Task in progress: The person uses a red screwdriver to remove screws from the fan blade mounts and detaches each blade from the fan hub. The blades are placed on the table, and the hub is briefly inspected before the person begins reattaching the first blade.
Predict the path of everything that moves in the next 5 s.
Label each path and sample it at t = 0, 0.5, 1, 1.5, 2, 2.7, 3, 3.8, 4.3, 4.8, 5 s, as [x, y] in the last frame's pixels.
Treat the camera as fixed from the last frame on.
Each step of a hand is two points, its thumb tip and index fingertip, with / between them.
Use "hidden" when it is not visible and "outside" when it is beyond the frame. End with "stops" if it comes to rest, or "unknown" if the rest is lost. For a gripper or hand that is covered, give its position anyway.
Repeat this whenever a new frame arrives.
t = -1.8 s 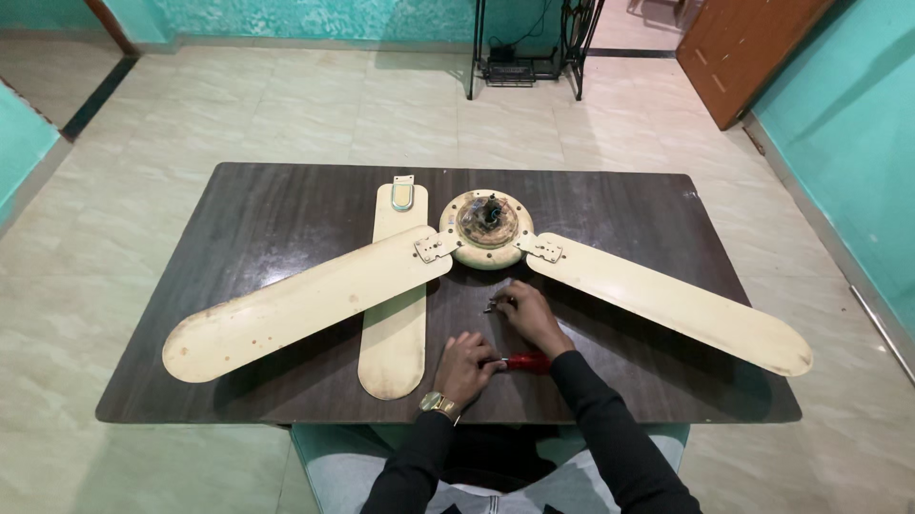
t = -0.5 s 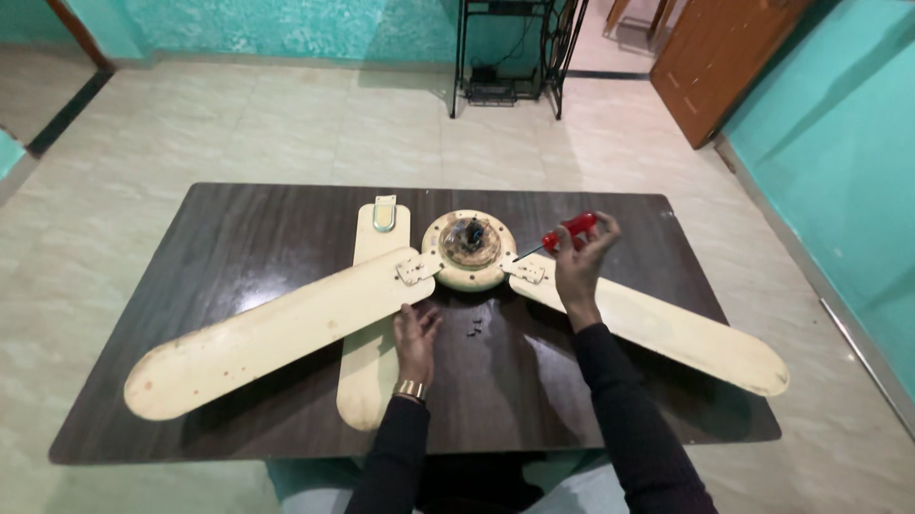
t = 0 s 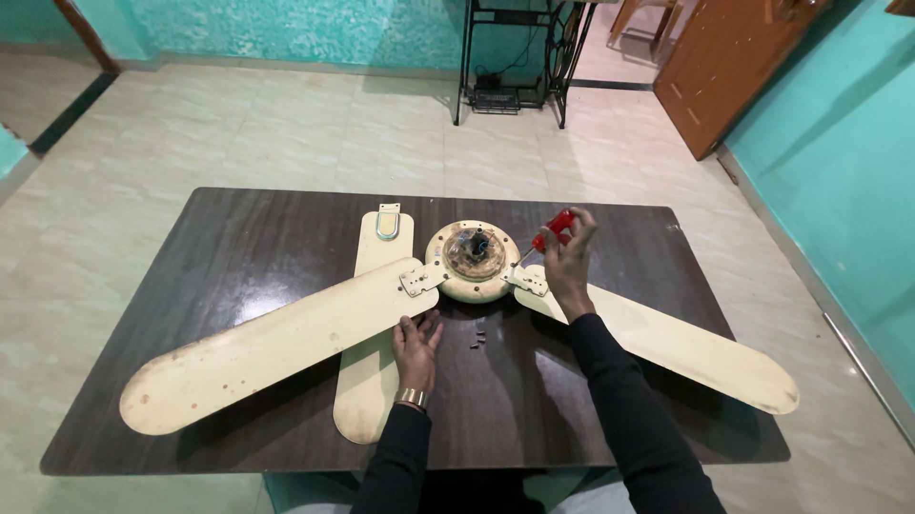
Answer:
red-handled screwdriver: [546, 236] [533, 231] stops
right hand: [545, 228]/[570, 212] [526, 223]/[551, 205] [530, 213]/[542, 205] [528, 212]/[547, 203] [537, 210]/[540, 199] [524, 210]/[537, 196] [530, 207]/[542, 194] [531, 210]/[529, 185] [533, 205]/[534, 184] [534, 205]/[532, 183] [522, 212]/[531, 194]

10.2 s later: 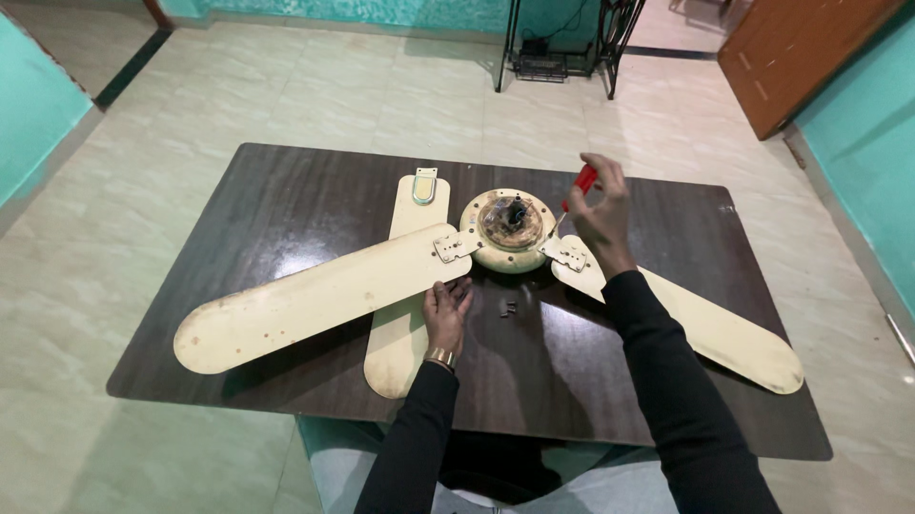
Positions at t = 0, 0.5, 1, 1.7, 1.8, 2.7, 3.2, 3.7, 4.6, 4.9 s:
red-handled screwdriver: [570, 201] [570, 199] [569, 201] [571, 199] [570, 201] [573, 203] [582, 225] [566, 351] [561, 361] [561, 361]
right hand: [573, 187]/[583, 160] [563, 186]/[578, 160] [560, 186]/[576, 158] [574, 185]/[585, 148] [575, 188]/[582, 149] [570, 193]/[583, 147] [590, 229]/[593, 201] [568, 370]/[574, 364] [549, 236]/[552, 230] [547, 244]/[549, 238]

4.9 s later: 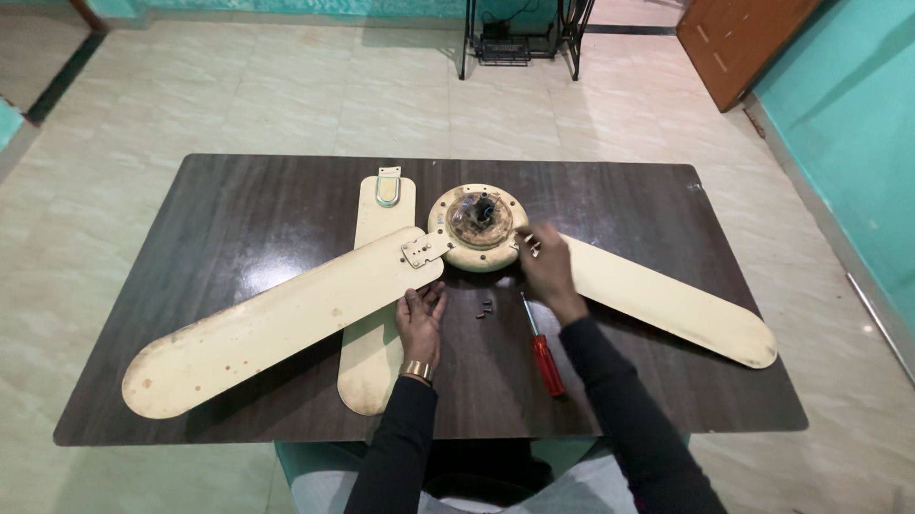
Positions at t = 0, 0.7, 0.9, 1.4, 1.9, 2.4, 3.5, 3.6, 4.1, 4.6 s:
cream fan blade: [648, 296] [648, 296] [648, 296] [650, 297] [636, 260] [567, 309] [456, 357] [459, 356] [464, 353] [467, 351]
small dark screw: [520, 240] [487, 307] stops
left hand: [408, 291]/[418, 278] [408, 290]/[418, 278] [409, 290]/[421, 279] [406, 292]/[419, 281] [409, 290]/[425, 283] [513, 394]/[521, 376] [274, 378]/[304, 338] [273, 380]/[303, 340] [272, 379]/[304, 334] [269, 368]/[312, 336]
right hand: [517, 240]/[518, 233] [541, 299]/[548, 273] [608, 317]/[630, 273] [652, 319]/[646, 292] [677, 289]/[685, 282] [581, 324]/[572, 318] [628, 345]/[611, 318] [626, 342]/[609, 318] [638, 346]/[621, 317] [630, 338]/[614, 321]

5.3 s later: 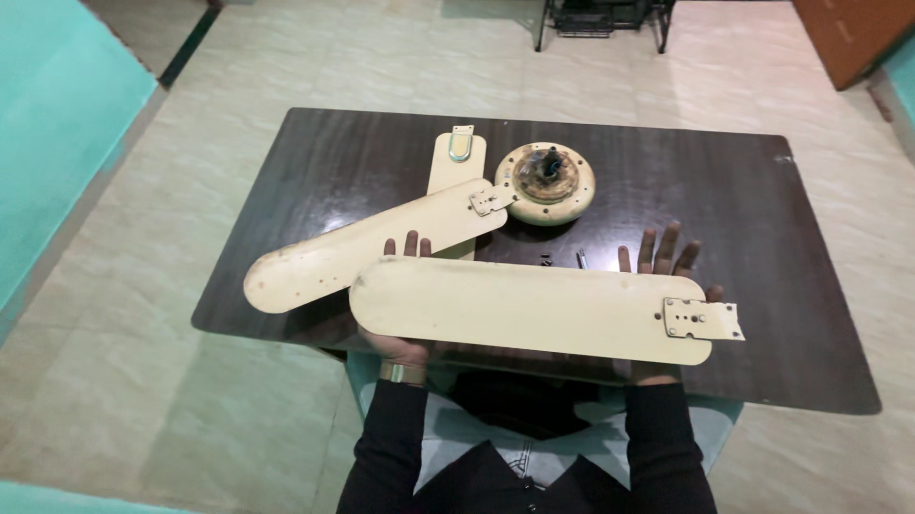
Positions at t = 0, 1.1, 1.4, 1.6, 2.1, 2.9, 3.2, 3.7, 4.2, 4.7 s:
red-handled screwdriver: [583, 263] [583, 263] [583, 263] [583, 263] [583, 263] [583, 263] [602, 278] [606, 270] [601, 255] [609, 253]
cream fan blade: [538, 310] [572, 306] [650, 254] [645, 248] [661, 260] [657, 240] stops
cream fan blade with rust spots: [375, 244] [375, 244] [375, 244] [375, 244] [375, 244] [375, 244] [375, 244] [362, 229] [362, 205] [365, 192]
left hand: [358, 285]/[391, 237] [418, 297]/[425, 287] [526, 342]/[531, 345] [609, 382]/[613, 384] [615, 363]/[606, 347] [488, 291]/[483, 281] [393, 263]/[406, 260] [374, 251]/[386, 244] [422, 217]/[431, 211] [419, 213]/[431, 212]
right hand: [719, 287]/[697, 241] [726, 286]/[703, 273] [684, 268]/[685, 248] [655, 271]/[669, 249] [666, 270]/[700, 257] [597, 299]/[621, 280] [582, 318]/[603, 295] [589, 318]/[603, 298] [592, 312]/[602, 294] [600, 306]/[612, 293]

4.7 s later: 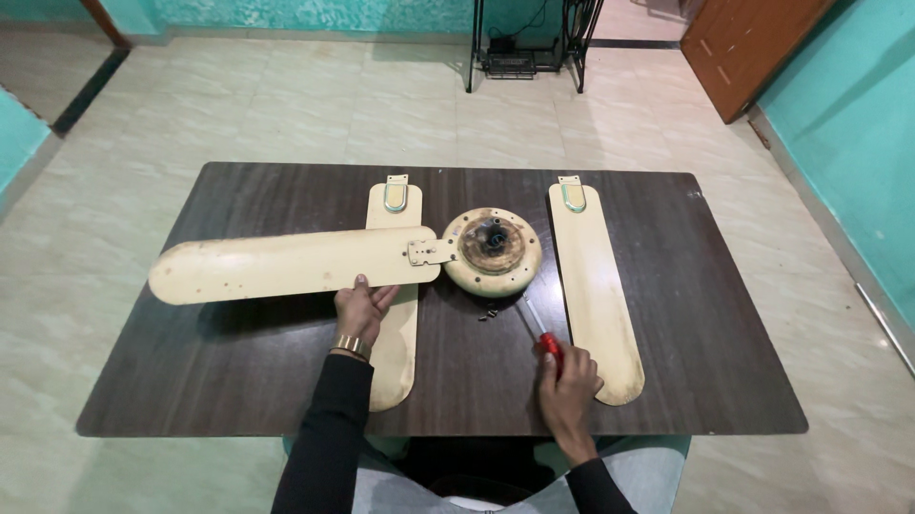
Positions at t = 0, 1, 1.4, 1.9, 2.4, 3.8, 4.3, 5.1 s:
red-handled screwdriver: [546, 338] [480, 242] [442, 226] [417, 216] [408, 219] [429, 228] [431, 233] [447, 238]
left hand: [358, 274]/[371, 271] [382, 289]/[392, 283] [385, 290]/[396, 282] [389, 288]/[403, 288] [386, 288]/[401, 285] [387, 289]/[401, 287] [388, 288]/[401, 286] [379, 289]/[391, 285]
right hand: [549, 356]/[558, 341] [521, 231]/[557, 212] [479, 217]/[500, 192] [446, 206]/[467, 190] [454, 207]/[455, 190] [460, 212]/[461, 175] [469, 223]/[464, 181] [475, 228]/[484, 190]

